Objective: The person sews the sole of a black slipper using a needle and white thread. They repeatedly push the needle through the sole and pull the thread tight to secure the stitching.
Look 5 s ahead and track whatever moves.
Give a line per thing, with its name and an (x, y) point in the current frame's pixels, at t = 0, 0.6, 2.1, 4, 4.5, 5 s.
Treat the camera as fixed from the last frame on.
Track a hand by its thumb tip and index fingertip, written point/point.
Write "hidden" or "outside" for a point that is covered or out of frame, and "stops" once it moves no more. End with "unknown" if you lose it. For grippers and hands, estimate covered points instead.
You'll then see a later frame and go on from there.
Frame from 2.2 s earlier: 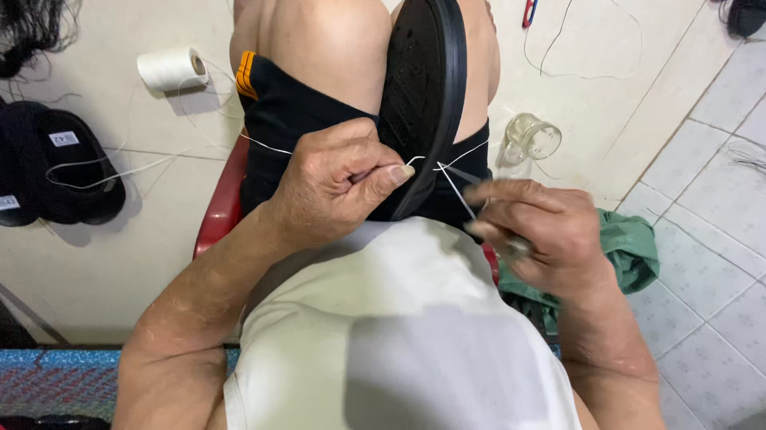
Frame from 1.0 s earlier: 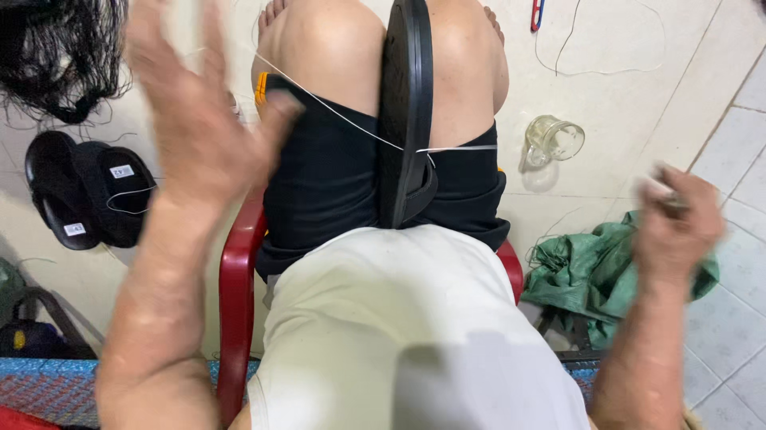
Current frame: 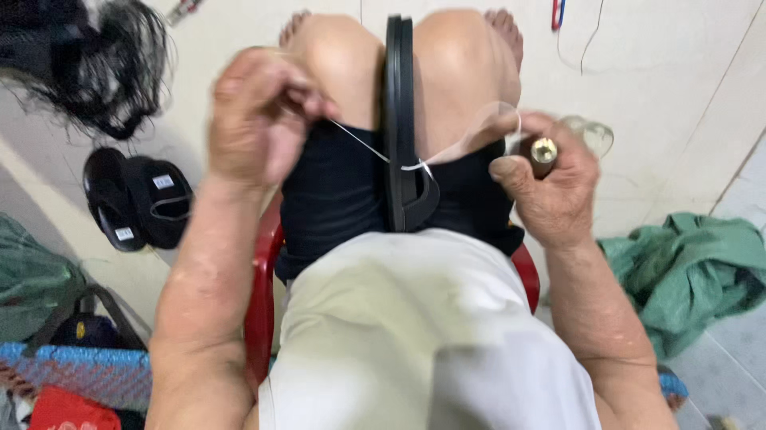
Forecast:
black slipper: (401, 123) (401, 130) (410, 111) (400, 118) stops
wooden-handled sewing awl: (543, 152) (456, 172) (551, 209) hidden (616, 203) (642, 164)
white thread: (416, 166) (416, 169) (433, 162) (470, 166) (446, 163) (450, 163)
left hand: (281, 69)/(296, 84) (403, 186)/(383, 129) (403, 164)/(394, 168) (381, 162)/(369, 170) (381, 155)/(369, 165) (380, 156)/(369, 163)
right hand: (499, 160)/(508, 124) (445, 175)/(439, 167) (551, 212)/(549, 210) outside (573, 174)/(583, 168) (645, 132)/(641, 142)

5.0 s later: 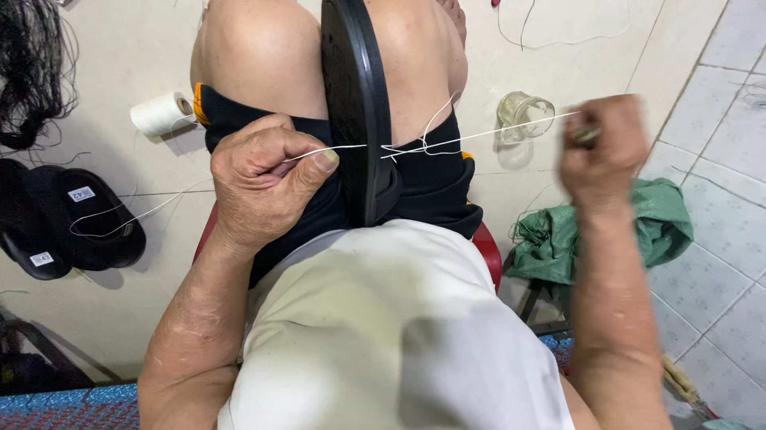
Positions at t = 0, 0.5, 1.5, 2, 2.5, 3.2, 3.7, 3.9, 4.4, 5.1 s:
black slipper: (357, 107) (357, 107) (357, 107) (343, 123) (334, 141) (342, 121) (343, 109) (343, 103) (325, 101) (350, 87)
wooden-handled sewing awl: (585, 136) (567, 133) (492, 118) (421, 111) (408, 157) (408, 169) (383, 164) (367, 153) (376, 150) (401, 154)
white thread: (407, 150) (384, 167) (364, 153) (350, 161) (344, 197) (350, 180) (350, 180) (350, 180) (303, 188) (329, 160)
left hand: (333, 150)/(322, 159) (169, 65)/(173, 84) (282, 38)/(293, 89) (300, 85)/(302, 129) (303, 126)/(307, 162) (343, 191)/(310, 142) (351, 181)/(321, 128) (355, 173)/(324, 119) (316, 187)/(308, 184) (332, 159)/(329, 167)
right hand: (586, 105)/(583, 116) (719, 205)/(716, 215) (431, 154)/(434, 173) (357, 110)/(365, 139) (347, 154)/(353, 169) (409, 180)/(402, 168) (397, 163)/(383, 166) (377, 146)/(368, 157) (393, 154)/(379, 152) (415, 161)/(405, 155)

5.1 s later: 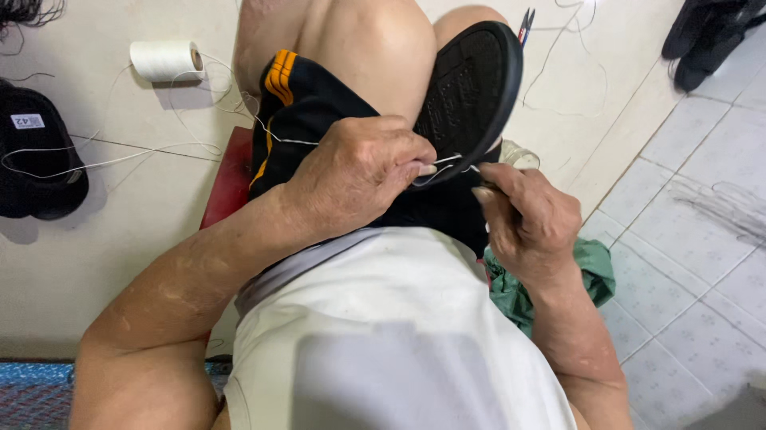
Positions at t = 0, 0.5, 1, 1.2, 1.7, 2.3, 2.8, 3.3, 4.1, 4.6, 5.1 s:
black slipper: (467, 102) (454, 108) (454, 108) (454, 108) (454, 108) (454, 108) (454, 108) (454, 108) (463, 120) (464, 114) (462, 109)
wooden-handled sewing awl: (479, 172) (510, 216) (544, 184) (564, 242) (698, 218) (672, 280) (483, 203) (571, 170) (484, 169) (488, 162) (478, 156)
white thread: (443, 161) (453, 174) (471, 179) (472, 183) (469, 172) (413, 156) (458, 169) (473, 166) (465, 169) (465, 169) (438, 166)
left hand: (429, 160)/(425, 167) (408, 131)/(393, 157) (438, 156)/(417, 171) (447, 147)/(435, 169) (438, 162)/(419, 163) (335, 63)/(317, 101) (436, 191)/(414, 170) (467, 15)/(454, 75) (453, 177)/(454, 121) (454, 178)/(457, 119) (430, 182)/(425, 181)
right hand: (489, 181)/(484, 174) (468, 214)/(493, 189) (489, 206)/(482, 213) (491, 241)/(500, 246) (705, 228)/(655, 248) (655, 264)/(650, 276) (450, 189)/(462, 165) (520, 182)/(511, 199) (484, 180)/(493, 172) (510, 159)/(495, 169) (480, 158)/(485, 156)

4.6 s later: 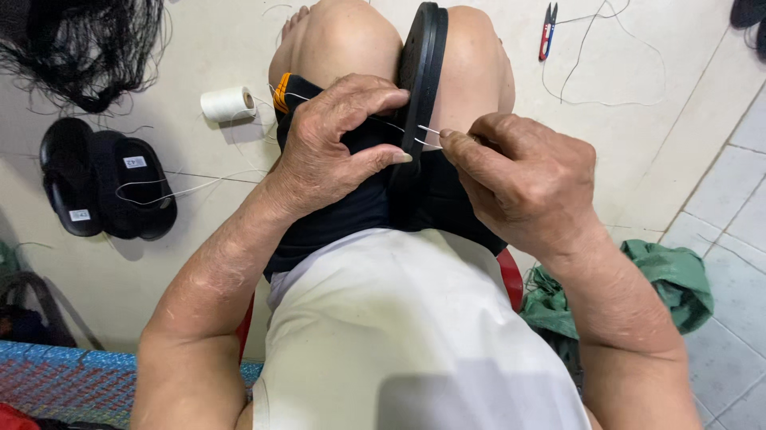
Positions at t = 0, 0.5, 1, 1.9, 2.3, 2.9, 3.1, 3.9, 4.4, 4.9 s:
wooden-handled sewing awl: (440, 134) (433, 130) (432, 128) (488, 189) (517, 231) (752, 161) (706, 163) (486, 173) (529, 109) (518, 152)
white thread: (426, 143) (397, 144) (395, 132) (432, 141) (438, 156) (446, 146) (433, 155) (428, 142) (419, 124) (430, 137)
left hand: (414, 154)/(404, 96) (384, 157)/(381, 157) (397, 124)/(388, 115) (370, 118)/(357, 147) (388, 116)/(380, 144) (372, 106)/(377, 128) (368, 101)/(367, 119) (357, 154)/(376, 172) outside/(380, 41) (270, 81)/(255, 61)
right hand: (464, 128)/(446, 139) (436, 132)/(439, 128) (444, 130)/(436, 131) (453, 158)/(464, 144) (456, 211)/(465, 220) (698, 148)/(695, 155) outside/(764, 242) (431, 161)/(439, 161) (468, 127)/(481, 153) (506, 152)/(512, 128)

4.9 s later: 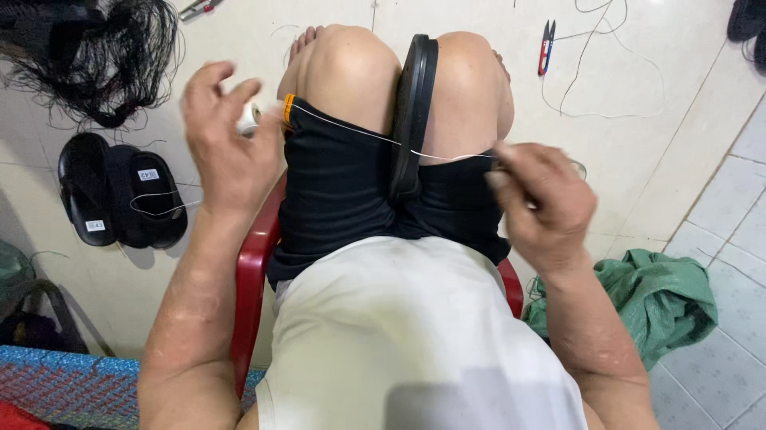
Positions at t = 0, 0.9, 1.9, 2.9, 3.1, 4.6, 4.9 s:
black slipper: (412, 117) (417, 103) (423, 106) (414, 107) stops
wooden-handled sewing awl: (507, 170) (419, 134) (518, 189) (605, 178) (490, 161) (764, 219) (469, 172)
white thread: (425, 155) (391, 125) (441, 150) (429, 146) (421, 148) (434, 146) (429, 139)
left hand: (274, 105)/(260, 87) (411, 154)/(398, 100) (411, 148)/(410, 151) (366, 127)/(360, 158) (382, 140)/(365, 161) (291, 70)/(258, 35) (370, 161)/(386, 173)
right hand: (497, 169)/(501, 147) (421, 126)/(424, 143) (530, 190)/(515, 195) (531, 163)/(542, 144) (430, 159)/(443, 145) (717, 187)/(729, 178) (425, 166)/(439, 149)

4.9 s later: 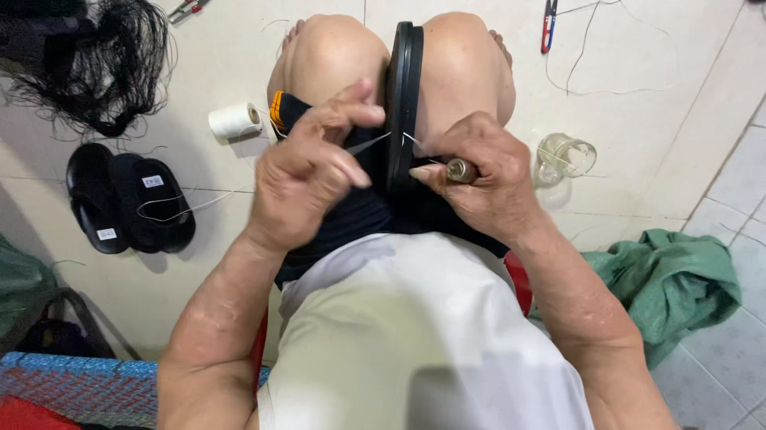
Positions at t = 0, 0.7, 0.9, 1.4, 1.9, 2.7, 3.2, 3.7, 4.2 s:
black slipper: (405, 105) (405, 105) (391, 103) (400, 121) (408, 131) (411, 127) (402, 130) (380, 150) (380, 150)
wooden-handled sewing awl: (458, 171) (492, 105) (462, 89) (465, 134) (486, 178) (441, 180) (415, 176) (437, 169) (490, 199)
white thread: (412, 141) (394, 133) (390, 137) (396, 168) (422, 170) (422, 170) (422, 170) (382, 171) (441, 172)
left hand: (344, 173)/(363, 183) (350, 61)/(340, 107) (363, 89)/(357, 121) (374, 125)/(372, 151) (379, 180)/(358, 137) (408, 179)/(397, 140) (406, 178)/(389, 136) (346, 167)/(359, 154) (404, 179)/(408, 175)
right hand: (412, 167)/(426, 149) (428, 119)/(449, 147) (407, 100)/(423, 125) (415, 136)/(422, 149) (490, 186)/(491, 160) (467, 185)/(436, 184) (417, 179)/(410, 175) (449, 168)/(439, 171) (496, 205)/(498, 196)

